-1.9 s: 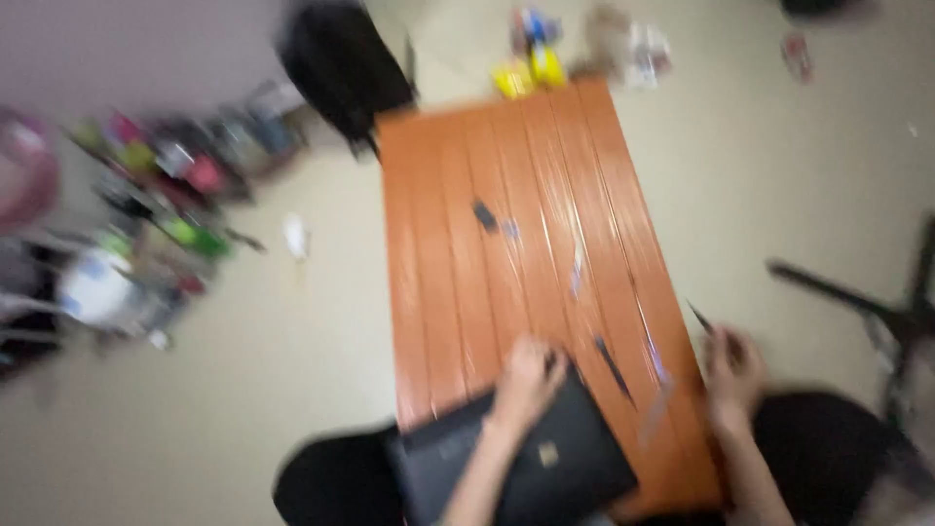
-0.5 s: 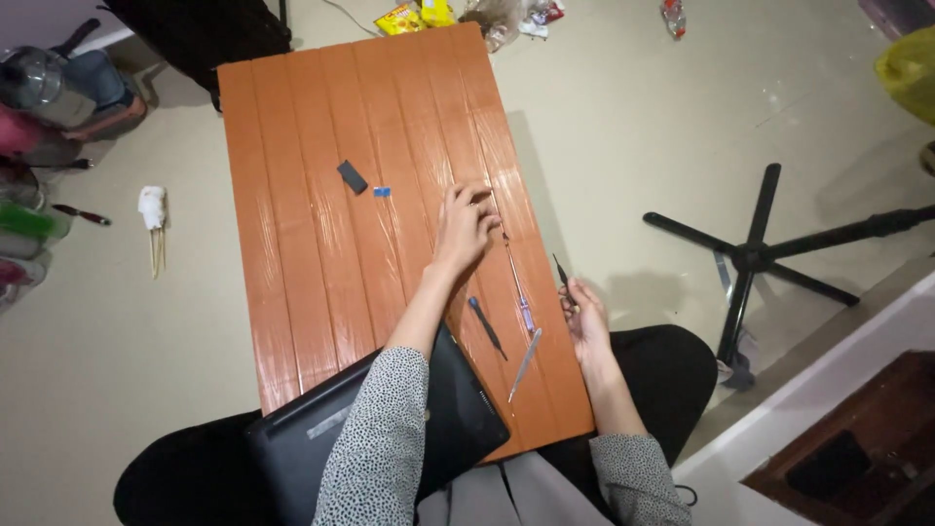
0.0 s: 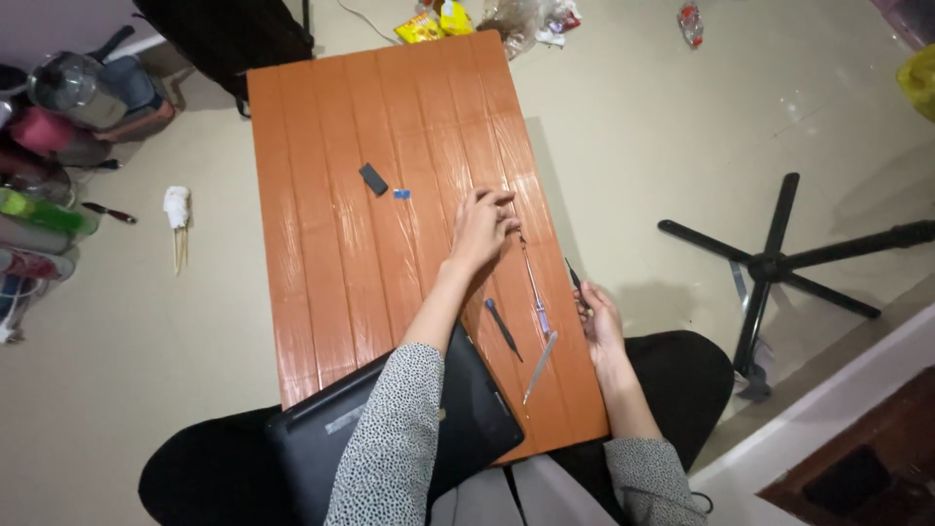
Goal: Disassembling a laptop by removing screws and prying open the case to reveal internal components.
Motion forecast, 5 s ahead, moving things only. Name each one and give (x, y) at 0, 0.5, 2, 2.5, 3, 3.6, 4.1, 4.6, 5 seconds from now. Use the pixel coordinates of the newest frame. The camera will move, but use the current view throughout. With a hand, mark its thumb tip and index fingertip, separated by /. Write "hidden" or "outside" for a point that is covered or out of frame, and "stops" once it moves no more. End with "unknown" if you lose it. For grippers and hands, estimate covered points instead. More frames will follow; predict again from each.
black laptop: (394, 432) (394, 432) (309, 373) (296, 349) (278, 356) (290, 350) (281, 355) (285, 356) (305, 358)
black screwdriver with yellow cap: (576, 282) (607, 275) (462, 368) (478, 312) (465, 376) (467, 408) (458, 419) (457, 418) (461, 410)
left hand: (520, 224)/(517, 224) (423, 228)/(429, 219) (282, 373)/(278, 340) (326, 345)/(281, 316) (326, 352)/(270, 324) (292, 351)/(227, 358) stops
right hand: (583, 280)/(578, 285) (610, 285)/(599, 281) (427, 419)/(465, 352) (441, 341)/(472, 307) (469, 393)/(470, 364) (456, 405)/(446, 407) (439, 416)/(444, 416) (437, 416)/(437, 415) (451, 411)/(435, 412)

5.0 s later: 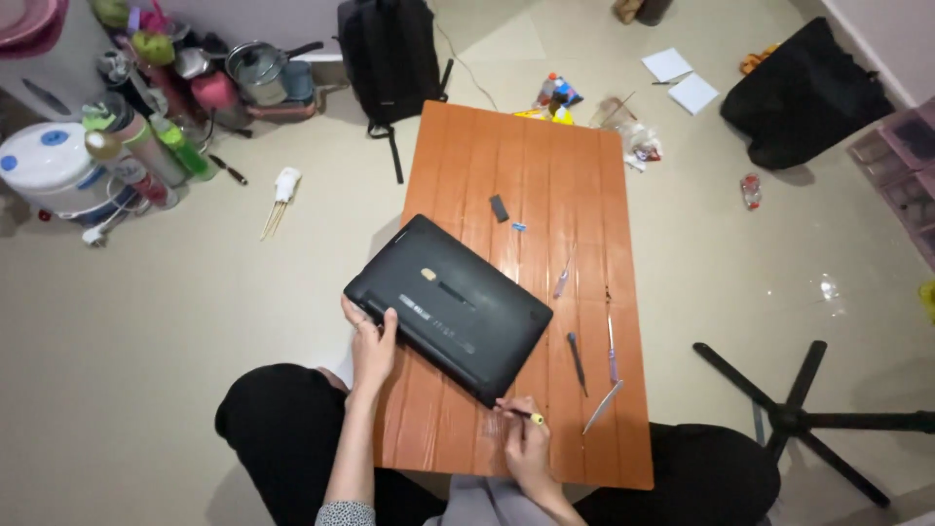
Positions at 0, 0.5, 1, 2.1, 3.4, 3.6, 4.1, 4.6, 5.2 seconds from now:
black screwdriver with yellow cap: (523, 415) (492, 410) (500, 404) (505, 434) (529, 413) (526, 417) (533, 424) stops
left hand: (387, 314)/(336, 301) (385, 314)/(330, 301) (473, 414)/(476, 408) (493, 427)/(479, 431) (494, 421)/(494, 393) (494, 422)/(498, 401) (496, 421)/(503, 393) (497, 421)/(502, 389) (497, 421)/(499, 399)
right hand: (512, 416)/(502, 409) (510, 425)/(482, 407) (494, 416)/(486, 411) (490, 426)/(490, 416) (511, 414)/(519, 411) (512, 412)/(517, 412) (518, 418)/(533, 416) (516, 422)/(528, 416) (516, 420)/(527, 422)

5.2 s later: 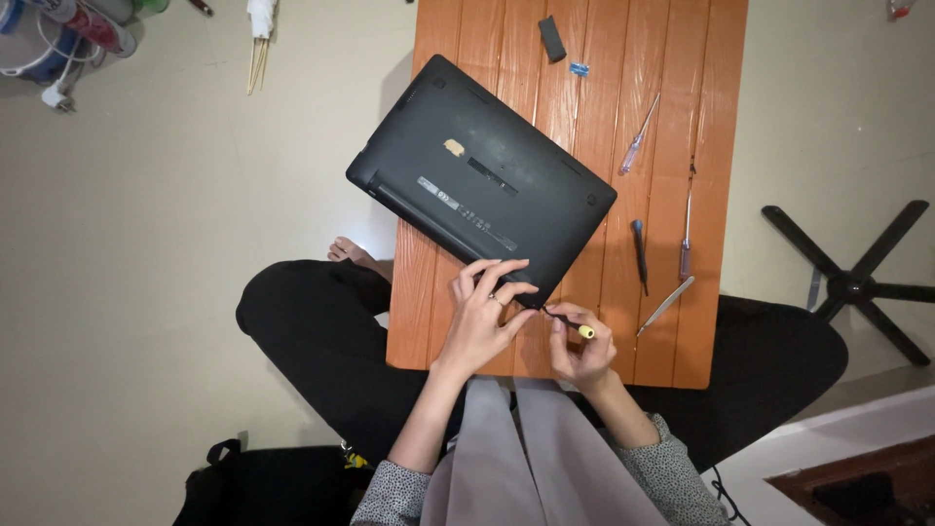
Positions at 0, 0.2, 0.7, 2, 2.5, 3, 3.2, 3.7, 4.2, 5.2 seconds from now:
black laptop: (482, 180) (482, 180) (482, 180) (461, 183) (461, 183) (461, 183) (461, 183) (466, 197) (495, 234) (500, 307)
black screwdriver with yellow cap: (571, 323) (569, 324) (584, 325) (741, 280) (725, 277) (727, 277) (727, 275) (733, 282) (750, 287) (750, 306)
left hand: (535, 313)/(537, 290) (534, 312)/(537, 291) (538, 313)/(539, 295) (640, 186)/(642, 182) (670, 149)/(657, 150) (666, 144)/(663, 144) (661, 156)/(659, 151) (593, 132)/(562, 96) (597, 249)/(566, 192) (574, 367)/(589, 325)
right hand: (557, 313)/(570, 316) (555, 314)/(568, 317) (570, 313)/(584, 317) (754, 282)/(753, 285) (734, 277)/(732, 278) (739, 278)/(736, 277) (736, 275)/(734, 275) (745, 278)/(739, 281) (760, 289)/(752, 277) (755, 309)/(760, 307)

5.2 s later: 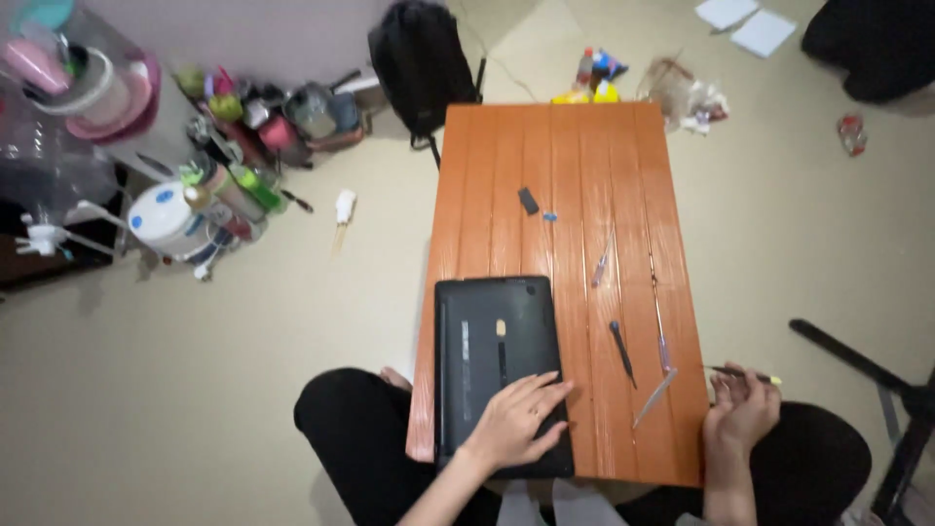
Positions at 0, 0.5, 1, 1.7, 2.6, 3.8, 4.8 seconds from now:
black laptop: (498, 373) (482, 319) (492, 339) (495, 324) (492, 353) (499, 337) (504, 355)
black screwdriver with yellow cap: (745, 374) (597, 255) (587, 278) stops
flat metal pry tool: (654, 397) (654, 397) (654, 397) (654, 397) (650, 393) (704, 377) (533, 441)
left hand: (563, 423)/(570, 381) (478, 379)/(426, 355) (461, 375)/(427, 347) (407, 300)/(426, 301) (418, 291)/(426, 302) (420, 294)/(421, 319) (438, 307)/(438, 306)
right hand: (753, 378)/(757, 375) (590, 259)/(596, 246) (606, 313)/(602, 307) (556, 386)/(557, 357) (665, 400)/(657, 368) (706, 389)/(708, 377) (541, 456)/(532, 461)

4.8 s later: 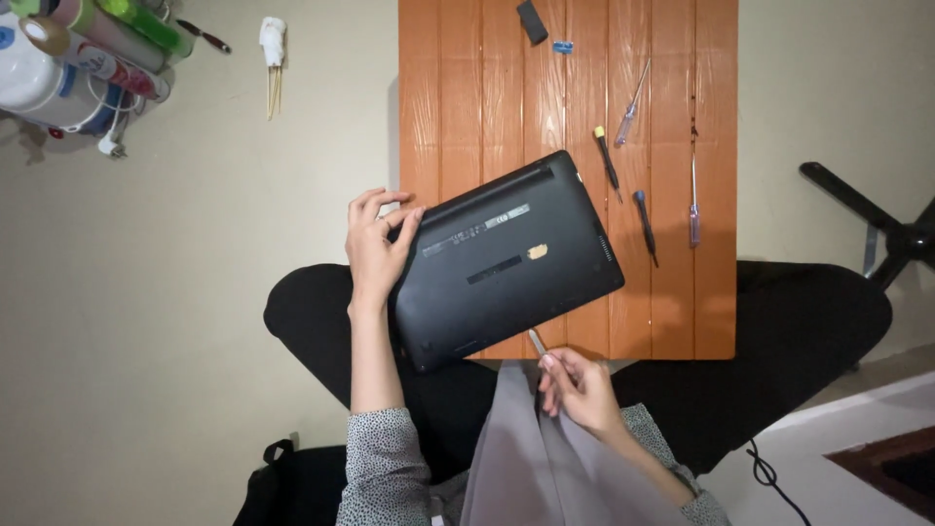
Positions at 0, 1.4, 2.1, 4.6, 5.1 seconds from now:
black laptop: (503, 260) (512, 274) (513, 287) stops
left hand: (421, 213)/(420, 210) (426, 220)/(423, 217) (425, 226)/(422, 225) (431, 227)/(425, 237) (432, 228)/(425, 235)
right hand: (548, 361)/(537, 365) (539, 358)/(538, 348) (527, 345)/(529, 327) unknown

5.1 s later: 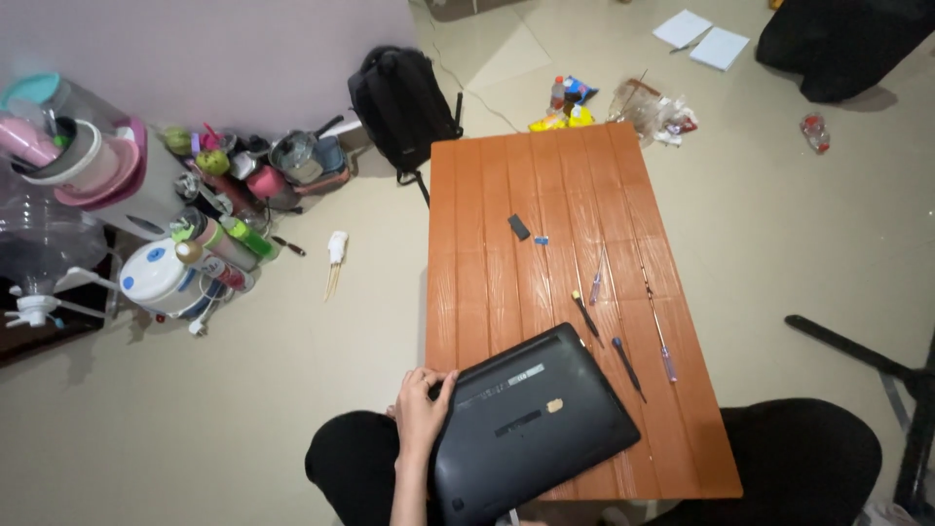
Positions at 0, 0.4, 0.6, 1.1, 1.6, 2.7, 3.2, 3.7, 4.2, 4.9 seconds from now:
black laptop: (529, 424) (529, 427) (532, 426) (520, 409) (518, 398) (520, 402) (522, 403) (521, 406) (522, 413) (527, 415)
flat metal pry tool: hidden hidden outside (510, 515) (499, 500) (530, 501) (522, 503) (518, 501) hidden hidden
left hand: (452, 377)/(447, 384) (451, 378)/(443, 390) (455, 375)/(435, 401) (455, 370)/(447, 374) (454, 363)/(445, 368) (414, 364)/(426, 363) (415, 363)/(426, 358) (413, 366)/(422, 384) (414, 369)/(424, 386) (422, 371)/(428, 383)

